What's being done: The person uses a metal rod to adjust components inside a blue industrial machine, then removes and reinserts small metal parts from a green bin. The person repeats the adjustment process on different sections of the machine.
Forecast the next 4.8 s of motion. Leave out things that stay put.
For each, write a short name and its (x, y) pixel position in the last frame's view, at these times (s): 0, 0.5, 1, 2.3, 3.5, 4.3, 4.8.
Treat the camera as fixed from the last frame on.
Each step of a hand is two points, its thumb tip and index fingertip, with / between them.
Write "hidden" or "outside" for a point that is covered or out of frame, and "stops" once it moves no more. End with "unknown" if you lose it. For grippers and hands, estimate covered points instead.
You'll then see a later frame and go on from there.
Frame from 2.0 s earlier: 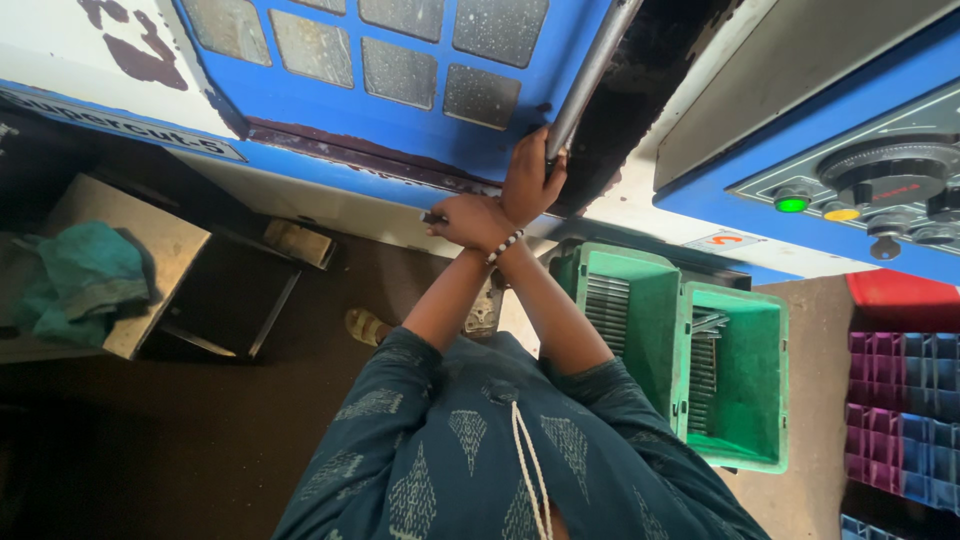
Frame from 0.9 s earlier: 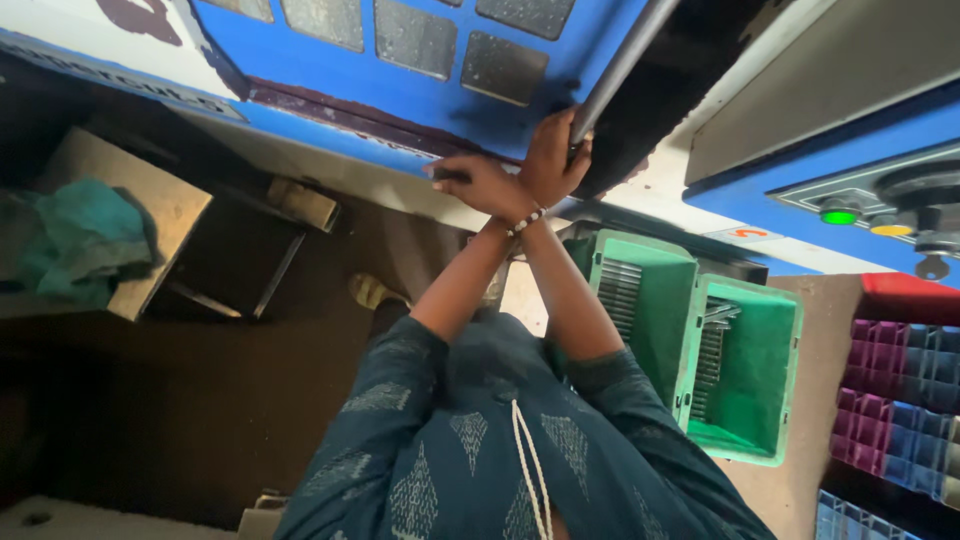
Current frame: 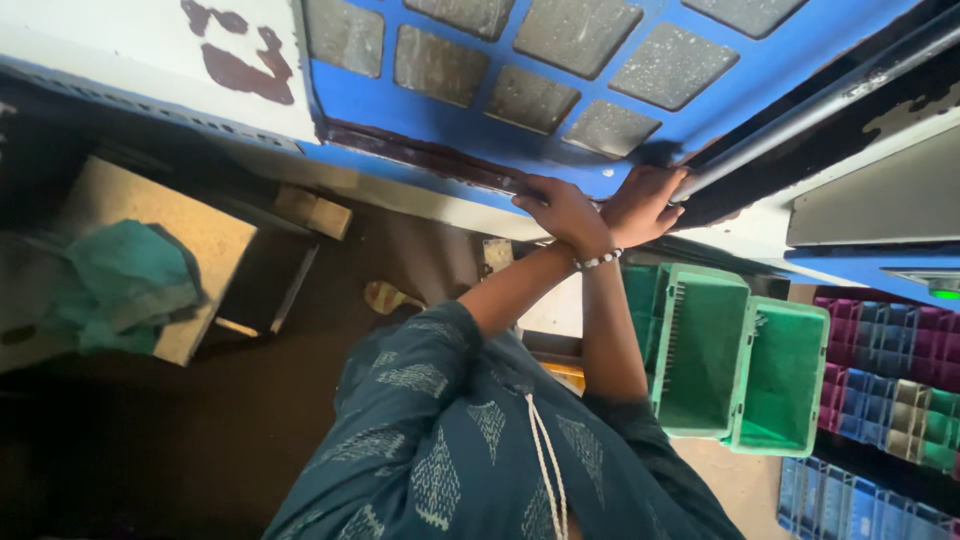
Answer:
blue sliding machine door: (540, 83) (490, 31) outside outside outside outside outside
unmachined metal rod: (523, 189) (437, 175) (406, 173) (467, 61) (474, 43) (469, 57) (465, 7)
shiny machined metal rod: hidden hidden hidden outside outside (500, 0) (501, 10)
left hand: (681, 209)/(686, 174) (591, 181)/(591, 145) (513, 153)/(505, 112) (396, 83)/(389, 91) (376, 101)/(371, 109) (384, 105)/(378, 120) (386, 106)/(382, 123)
right hand: (515, 202)/(515, 182) (419, 183)/(421, 164) (392, 154)/(390, 165) outside outside (451, 14)/outside (455, 19)/(507, 7)

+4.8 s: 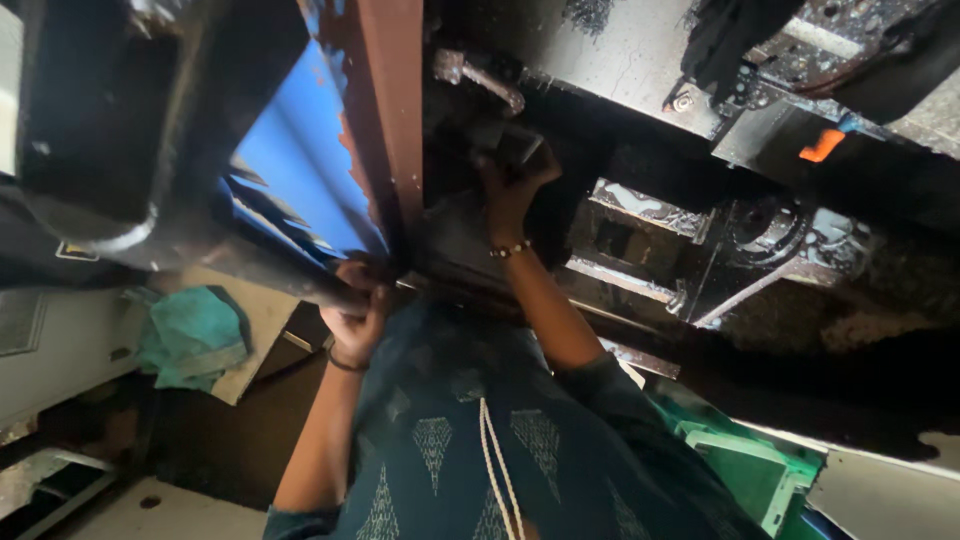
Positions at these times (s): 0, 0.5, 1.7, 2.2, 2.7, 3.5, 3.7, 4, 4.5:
blue sliding machine door: (293, 165) (343, 112) (332, 19) (391, 145) (464, 124) (617, 80) stops
unmachined metal rod: (492, 147) (523, 124) hidden hidden hidden hidden hidden hidden hidden
shiny machined metal rod: (531, 150) (574, 210) outside outside (638, 528) (387, 488) (310, 508) outside (31, 534)
left hand: (379, 285)/(373, 303) (383, 268)/(375, 273) (408, 216)/(369, 179) (553, 277)/(524, 245) unknown
right hand: (480, 159)/(540, 144) (563, 209)/(566, 207) outside outside/(705, 539) (634, 539)/(638, 524) (391, 493)/(396, 480) (324, 512)/(326, 499) outside outside/(40, 532)

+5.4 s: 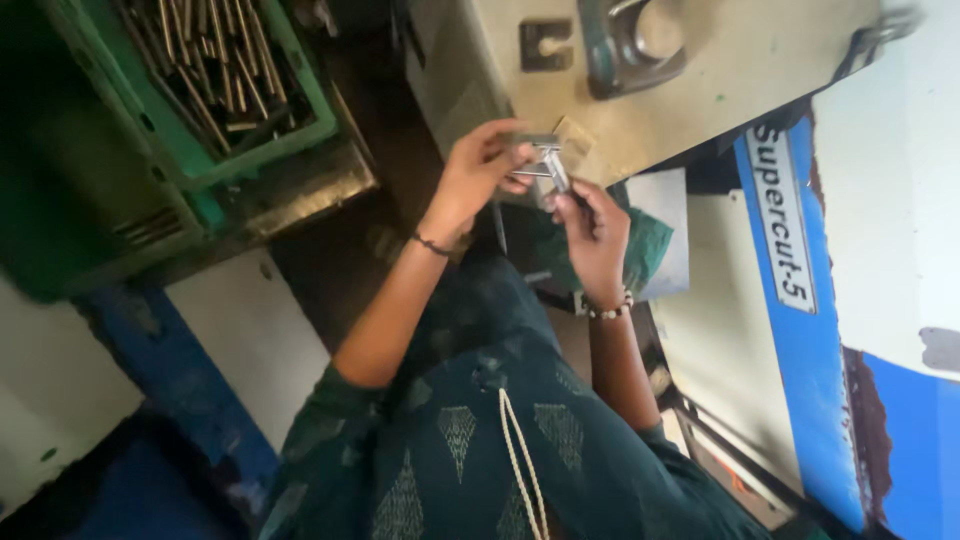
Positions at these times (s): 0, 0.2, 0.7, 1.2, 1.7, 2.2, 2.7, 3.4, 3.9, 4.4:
shiny machined metal rod: (559, 177) (555, 169) (585, 139) (609, 132) (707, 85) (718, 30) (715, 7) (710, 1) stops
silver slotted snap gauge: (537, 159) (532, 167) (559, 150) (584, 141) (549, 102) (565, 111) stops
dark slotted snap gauge: (546, 45) (546, 45) (546, 45) (546, 45) (546, 45) (546, 45) (546, 45) (514, 60) (511, 73) (479, 90)
left hand: (521, 149)/(523, 127) (526, 152)/(538, 140) (559, 129)/(572, 127) (588, 120)/(599, 122) (551, 92)/(532, 54) (555, 63)/(473, 13) (530, 61)/(469, 5) (523, 60)/outside (514, 71)/(469, 17) (486, 81)/(470, 59)
right hand: (563, 198)/(563, 183) (557, 188)/(559, 175) (597, 154)/(587, 162) (633, 145)/(615, 159) (676, 110)/(671, 116) (689, 44)/(691, 24) (681, 32)/(691, 13) (675, 28)/(685, 12) stops

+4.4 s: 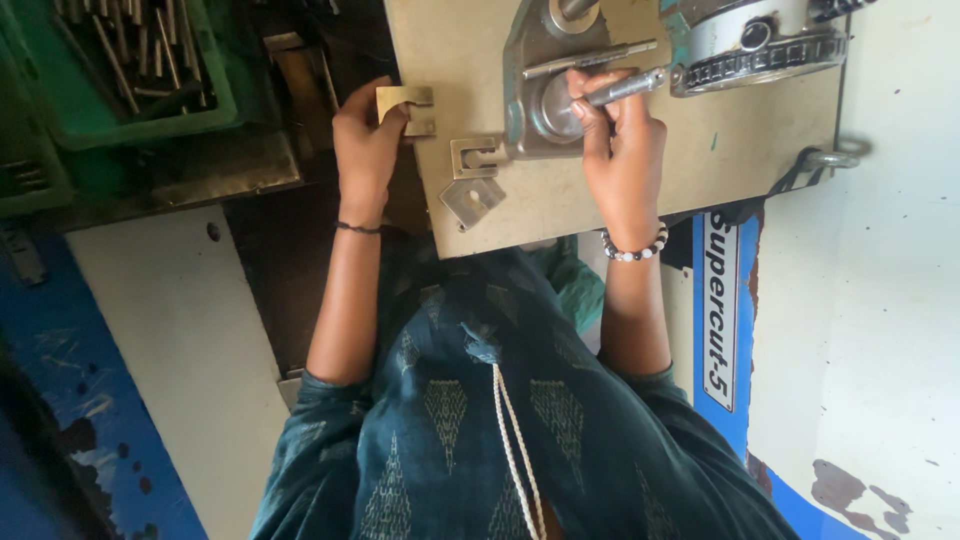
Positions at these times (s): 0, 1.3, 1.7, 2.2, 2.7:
shiny machined metal rod: (621, 89) (495, 175) (503, 183) (565, 227) (425, 198)
dark slotted snap gauge: (406, 111) (489, 169) (498, 175) (466, 126) (428, 111)
left hand: (401, 107)/(393, 79) (476, 162)/(495, 138) (490, 163)/(511, 139) (462, 121)/(468, 101) (414, 159)/(424, 125)
right hand: (580, 103)/(592, 89) (507, 196)/(503, 191) (498, 214)/(489, 181) (521, 212)/(535, 231) (409, 231)/(414, 204)

